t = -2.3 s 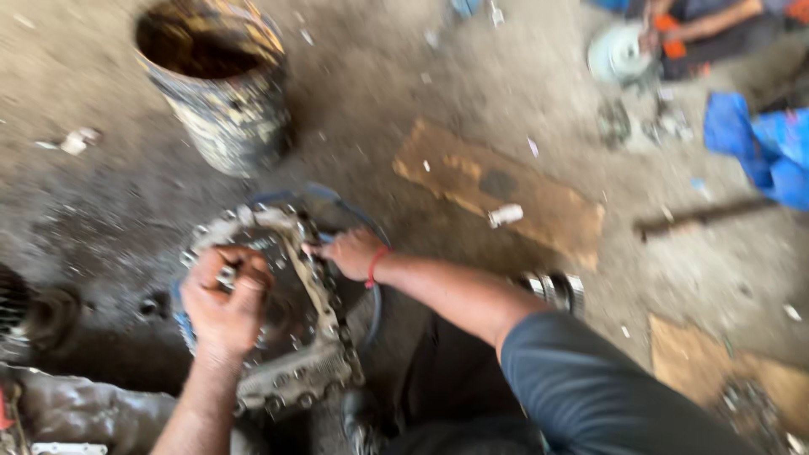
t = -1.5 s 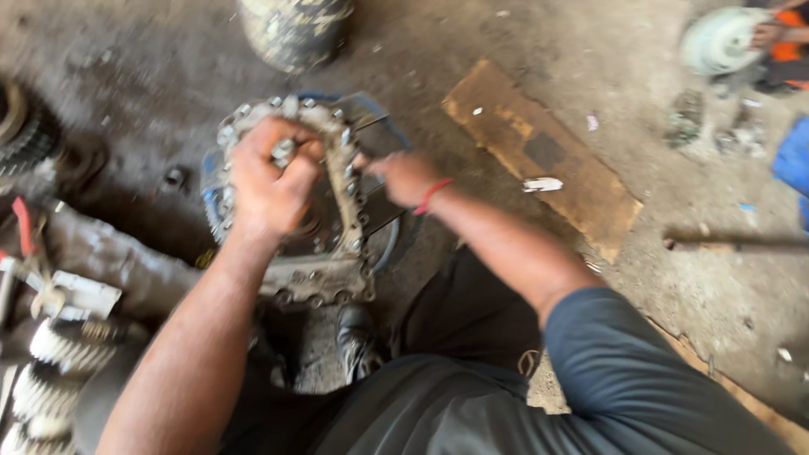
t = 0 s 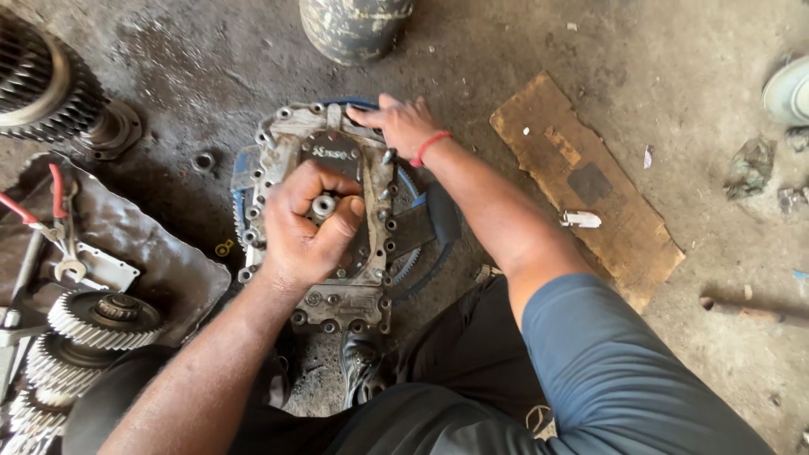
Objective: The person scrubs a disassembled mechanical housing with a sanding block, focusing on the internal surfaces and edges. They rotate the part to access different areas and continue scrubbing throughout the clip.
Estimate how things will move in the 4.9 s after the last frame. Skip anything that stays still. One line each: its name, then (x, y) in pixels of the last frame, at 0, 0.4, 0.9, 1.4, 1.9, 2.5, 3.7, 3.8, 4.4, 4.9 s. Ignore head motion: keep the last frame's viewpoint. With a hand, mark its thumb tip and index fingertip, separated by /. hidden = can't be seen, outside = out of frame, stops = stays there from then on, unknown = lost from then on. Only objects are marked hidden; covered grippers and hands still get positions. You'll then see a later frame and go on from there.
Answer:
metal gearbox housing with splined shaft: (322, 221) (315, 241) (312, 268) (313, 240) (317, 235) (324, 244) (353, 213) (344, 212) (322, 214) (311, 219)
folded dark gray sandpaper: (359, 114) (398, 160) (403, 212) (430, 167) (425, 161) (418, 154) (391, 82) (373, 77) (331, 70) (320, 78)
left hand: (356, 202)/(348, 195) (355, 193)/(345, 187) (358, 180)/(343, 179) (372, 200)/(347, 169) (354, 187)/(344, 174) (318, 170)/(294, 148) (230, 168)/(203, 159) (247, 198)/(212, 166) (214, 164)/(192, 204) (322, 192)/(283, 138)
right hand: (383, 122)/(348, 116) (408, 162)/(381, 145) (404, 222)/(390, 194) (407, 166)/(415, 166) (395, 151)/(383, 150) (392, 146)/(377, 141) (381, 104)/(404, 93) (364, 104)/(386, 89) (328, 99)/(348, 89) (321, 89)/(340, 78)

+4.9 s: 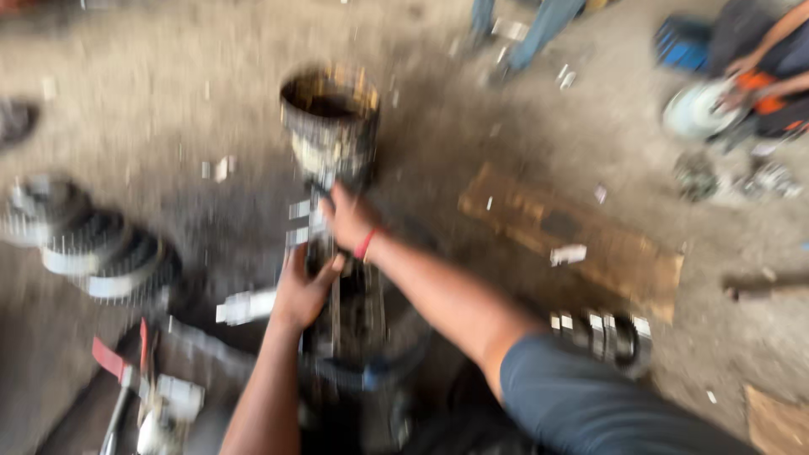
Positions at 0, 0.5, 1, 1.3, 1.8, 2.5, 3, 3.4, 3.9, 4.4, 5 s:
metal gearbox housing with splined shaft: (331, 284) (346, 265) (350, 267) (351, 268) (355, 267) (350, 263) (340, 272) (339, 273) (339, 273) (340, 273) (336, 262)
folded dark gray sandpaper: (320, 195) (434, 243) (413, 288) (394, 279) (372, 281) (398, 302) (354, 238) (341, 195) (349, 199) (333, 227) (336, 261)
left hand: (334, 259)/(304, 235) (341, 261)/(304, 239) (325, 248)/(300, 249) (319, 255)/(305, 251) (323, 257)/(311, 250) (298, 239)/(300, 245) (312, 252)/(303, 238) (334, 262)/(312, 232) (334, 266)/(316, 230) (338, 255)/(315, 233) (282, 242)/(307, 228)
right hand: (322, 199)/(332, 192) (426, 255)/(437, 233) (408, 301)/(410, 284) (395, 290)/(394, 272) (376, 297)/(372, 280) (405, 319)/(389, 295) (350, 253)/(348, 229) (341, 220)/(335, 190) (355, 238)/(338, 198) (350, 248)/(325, 210) (373, 277)/(330, 250)

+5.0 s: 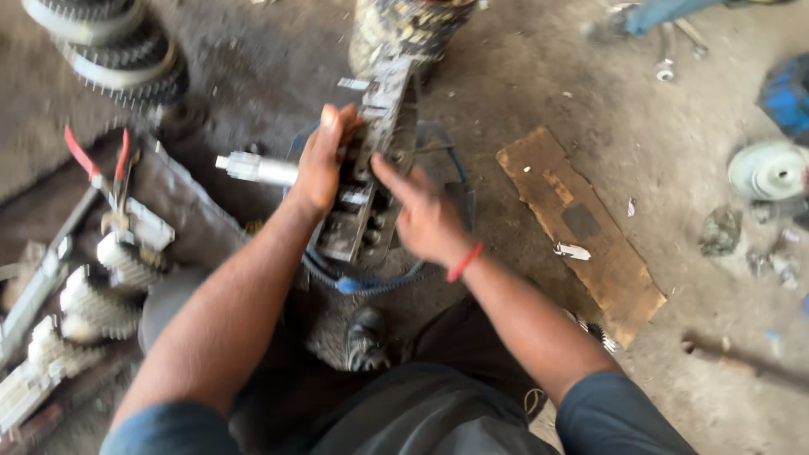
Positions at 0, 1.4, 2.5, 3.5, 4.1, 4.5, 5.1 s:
metal gearbox housing with splined shaft: (372, 164) (367, 167) (366, 165) (364, 172) (365, 178) (365, 183) (369, 176)
folded dark gray sandpaper: (377, 164) (385, 132) (371, 161) (378, 144) (372, 127) (365, 145) (355, 170)
left hand: (327, 116)/(352, 111) (319, 95)/(358, 110) (322, 95)/(357, 110) (327, 106)/(352, 118) (315, 101)/(345, 111) (313, 107)/(347, 117) (306, 102)/(344, 113)
right hand: (406, 199)/(377, 150) (417, 153)/(366, 137) (413, 168)/(362, 152) (416, 157)/(365, 139) (400, 145)/(356, 122) (398, 142)/(364, 122) (401, 194)/(356, 170)

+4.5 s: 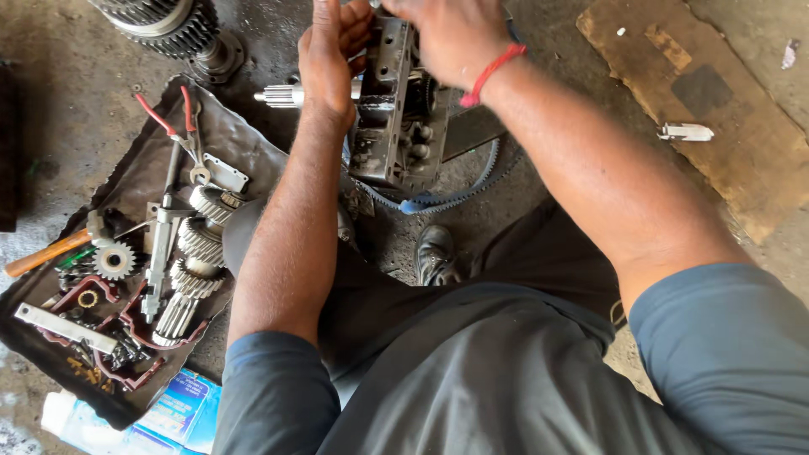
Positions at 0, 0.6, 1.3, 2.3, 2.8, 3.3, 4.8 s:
metal gearbox housing with splined shaft: (398, 86) (400, 77) (401, 85) (402, 77) (403, 70) (401, 60) (403, 61)
folded dark gray sandpaper: (388, 37) (384, 72) outside (395, 18) (391, 40) (410, 38) (398, 42)
left hand: (318, 1)/(366, 8) outside/(361, 3) outside/(363, 1) outside/(356, 2) outside/(356, 2) (365, 34)/(361, 45) (375, 67)/(373, 83)
right hand: (427, 25)/(382, 7) (440, 92)/(384, 72) (445, 18)/outside (436, 41)/(374, 14) (436, 69)/(369, 43) (452, 55)/(393, 41) (453, 61)/(387, 55)

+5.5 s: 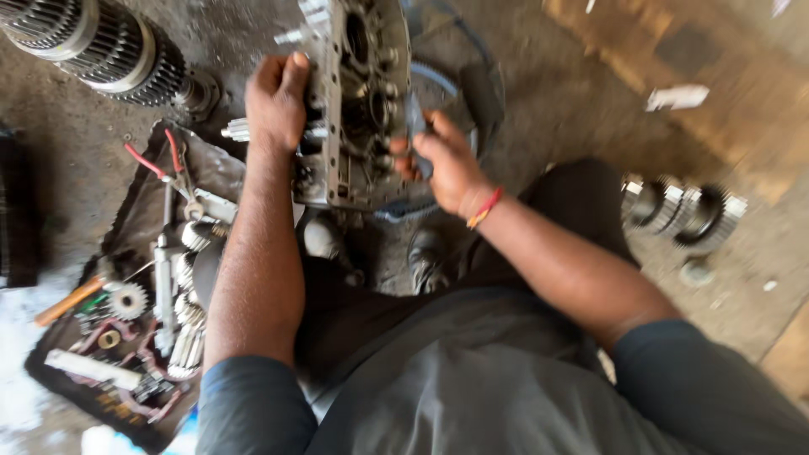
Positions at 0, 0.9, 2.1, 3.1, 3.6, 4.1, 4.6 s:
folded dark gray sandpaper: (417, 129) (338, 51) (380, 167) (382, 83) outside (244, 22) (247, 18)
left hand: (300, 58)/(303, 71) (296, 64)/(302, 68) (294, 58)/(297, 67) (235, 53)/(239, 70) (233, 102)/(245, 107) (228, 110)/(267, 113) (226, 108)/(260, 117)
right hand: (418, 135)/(407, 117) (362, 114)/(336, 46) (422, 219)/(387, 182) (351, 94)/(381, 65) (296, 17)/outside (280, 49)/(263, 33) (282, 45)/(264, 29)

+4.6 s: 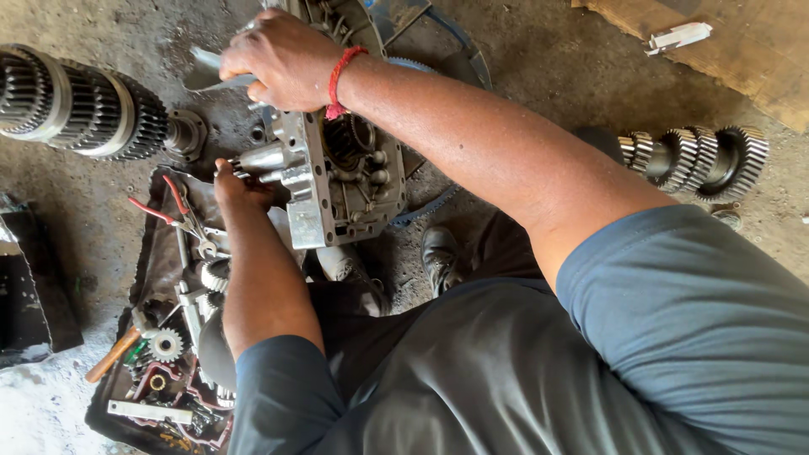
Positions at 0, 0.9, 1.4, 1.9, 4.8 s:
folded dark gray sandpaper: (212, 71) (213, 71) (213, 71) (210, 72) (403, 180)
left hand: (215, 151)/(249, 152) (214, 152)/(247, 155) (215, 151)/(249, 151) (224, 165)/(248, 158) unknown
right hand: (253, 89)/(231, 77) (252, 83)/(231, 75) (250, 88)/(229, 76) (252, 84)/(232, 78) (408, 214)/(402, 168)

